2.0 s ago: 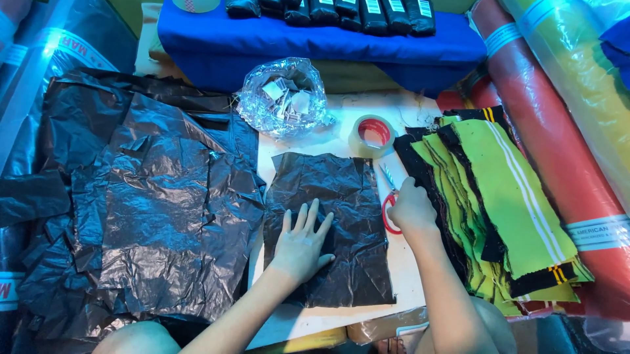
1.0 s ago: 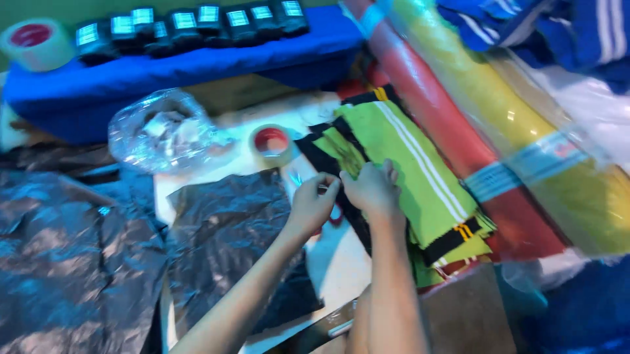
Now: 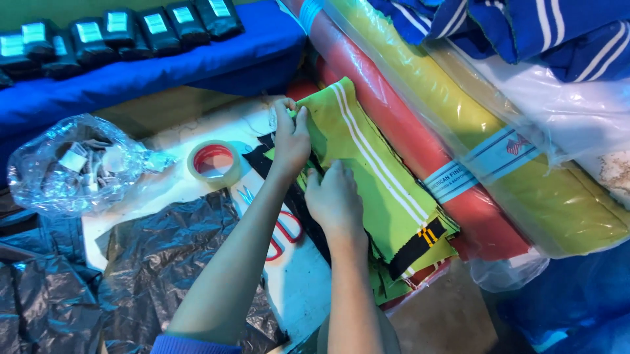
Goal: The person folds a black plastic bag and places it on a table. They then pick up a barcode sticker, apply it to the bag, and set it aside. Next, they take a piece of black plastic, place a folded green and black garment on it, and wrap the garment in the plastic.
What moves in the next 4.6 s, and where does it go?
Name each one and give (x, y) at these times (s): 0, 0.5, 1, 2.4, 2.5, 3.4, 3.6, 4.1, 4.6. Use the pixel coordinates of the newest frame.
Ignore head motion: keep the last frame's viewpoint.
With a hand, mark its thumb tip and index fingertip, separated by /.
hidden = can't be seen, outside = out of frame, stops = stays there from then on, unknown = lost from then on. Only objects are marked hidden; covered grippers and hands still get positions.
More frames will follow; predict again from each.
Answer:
green fabric piece with white stripes: (369, 167) (190, 230) outside outside outside outside outside (55, 317) (154, 319)
left hand: (301, 107)/(297, 106) (132, 155)/(141, 147) outside/(168, 337) (137, 304)/(130, 277) (140, 312)/(136, 279) outside/(152, 334) outside/(135, 317) (60, 301)/(114, 299) (167, 318)/(147, 291)
right hand: (312, 172)/(329, 170) (261, 193)/(263, 158) (176, 248)/(178, 245) (189, 312)/(177, 317) (190, 321)/(184, 322) (187, 320)/(178, 278) (186, 313)/(194, 295) (159, 305)/(143, 300) (193, 308)/(195, 275)

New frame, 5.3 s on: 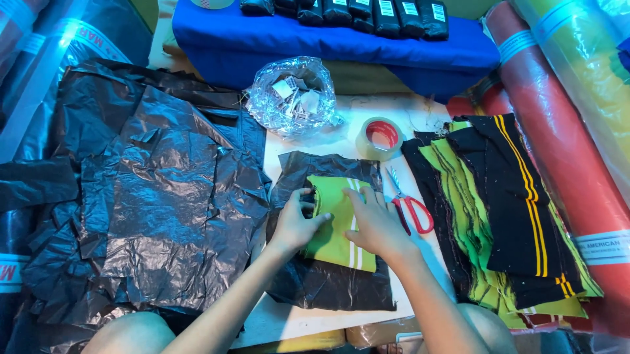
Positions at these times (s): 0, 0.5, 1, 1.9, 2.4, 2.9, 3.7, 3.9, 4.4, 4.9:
green fabric piece with white stripes: (338, 221) (343, 191) (334, 198) (326, 208) (331, 211) (329, 196) (334, 197) (332, 198) (332, 195) (339, 202)
left hand: (327, 216)/(313, 196) (328, 200)/(333, 182) (312, 237)/(320, 216) (310, 210)/(306, 194) (316, 217)/(317, 199) (325, 195)/(323, 184) (325, 197)/(326, 181) (323, 197)/(324, 178) (318, 194)/(321, 173) (309, 187)/(321, 178)
right hand: (348, 233)/(347, 189) (355, 193)/(353, 185) (340, 231)/(331, 208) (344, 199)/(339, 190) (344, 210)/(339, 196) (342, 198)/(347, 177) (344, 200)/(340, 174) (347, 199)/(340, 174) (345, 192)/(343, 172) (353, 190)/(350, 182)

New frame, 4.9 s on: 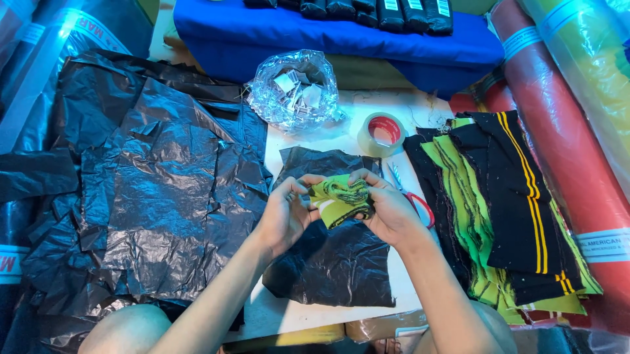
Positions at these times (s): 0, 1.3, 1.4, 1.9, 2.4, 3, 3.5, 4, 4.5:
green fabric piece with white stripes: (341, 198) (333, 201) (336, 204) (337, 208) (339, 207) (339, 207) (339, 207) (331, 204) (327, 205)
left hand: (310, 182)/(323, 173) (325, 217)/(331, 191) (328, 222)/(336, 200) (328, 225)/(339, 212) (330, 225)/(339, 214) (329, 223)/(339, 212) (328, 225)/(338, 215) (328, 222)/(343, 209) (328, 224)/(341, 215)
right hand: (355, 186)/(352, 178) (334, 207)/(349, 196) (337, 209)/(354, 203) (370, 197)/(382, 198) (370, 208)/(379, 205) (378, 197)/(387, 199) (357, 185)/(359, 188) (356, 182)/(346, 185) (355, 182)/(340, 175)

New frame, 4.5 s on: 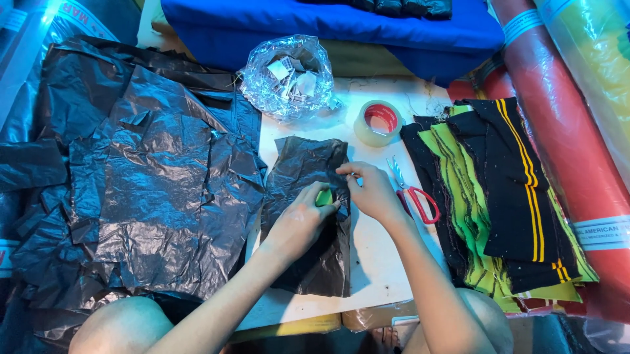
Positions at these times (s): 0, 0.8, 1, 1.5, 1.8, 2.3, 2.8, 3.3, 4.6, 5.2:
wide black plastic sheet: (320, 226) (310, 228) (307, 222) (317, 224) (325, 218) (327, 214) (329, 213) (329, 213) (318, 229) (297, 262)
left hand: (325, 217)/(337, 209) (319, 215)/(319, 187) (298, 202)/(280, 171) (294, 192)/(283, 161) (319, 197)/(308, 161) (326, 194)/(313, 163) (328, 209)/(332, 176) (330, 211)/(334, 190) (325, 203)/(321, 191) (278, 178)/(269, 165)
right hand: (352, 175)/(337, 168) (333, 211)/(329, 192) (330, 211)/(327, 192) (330, 211)/(319, 200) (333, 212)/(324, 193) (339, 198)/(335, 196) (342, 189)/(341, 190) (343, 192)/(345, 193) (343, 171)/(347, 163) (336, 195)/(330, 173)

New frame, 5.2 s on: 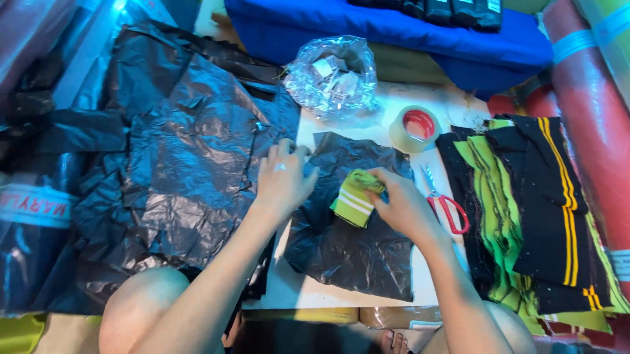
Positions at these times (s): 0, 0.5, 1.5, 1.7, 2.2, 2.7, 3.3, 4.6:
green fabric piece with white stripes: (357, 197) (368, 187) (382, 218) (416, 199) (426, 196) (421, 205) (382, 221) (351, 197)
wide black plastic sheet: (349, 224) (349, 224) (349, 224) (349, 224) (350, 223) (313, 187) (210, 184) (210, 184)
narrow black plastic sheet: (197, 172) (195, 180) (344, 169) (372, 181) (394, 178) (386, 171) (334, 198) (352, 242)
left hand: (314, 172)/(307, 158) (252, 191)/(236, 173) (368, 206)/(367, 193) (340, 181)/(336, 170) (328, 190)/(321, 182) (281, 160)/(282, 149) (263, 166)/(249, 156) (336, 207)/(333, 178)
right hand: (370, 194)/(365, 173) (384, 166)/(378, 161) (373, 175)/(371, 182) (411, 164)/(406, 168) (427, 162)/(421, 161) (421, 159)/(414, 156) (357, 179)/(359, 176) (357, 192)/(362, 165)

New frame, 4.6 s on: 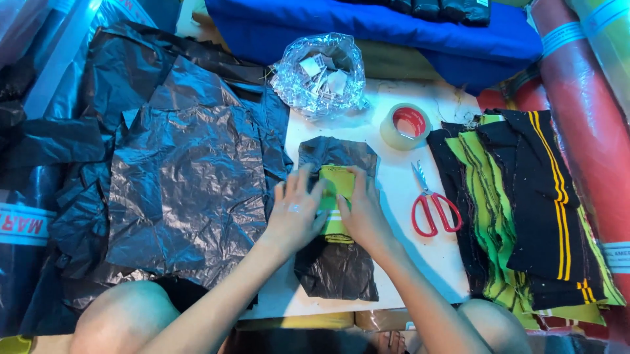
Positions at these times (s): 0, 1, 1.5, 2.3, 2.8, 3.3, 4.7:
green fabric piece with white stripes: (337, 202) (337, 216) (337, 215) (344, 210) (344, 214) (340, 217) (342, 208)
left hand: (322, 213)/(318, 183) (330, 225)/(320, 208) (325, 219)/(331, 201) (329, 208)/(339, 198) (329, 222)/(338, 205) (336, 234)/(329, 215) (333, 220)/(341, 210)
right hand: (342, 196)/(346, 169) (349, 207)/(340, 199) (343, 229)/(341, 212) (337, 227)/(349, 211) (344, 229)/(351, 218) (352, 212)/(352, 206) (356, 195)/(361, 185)

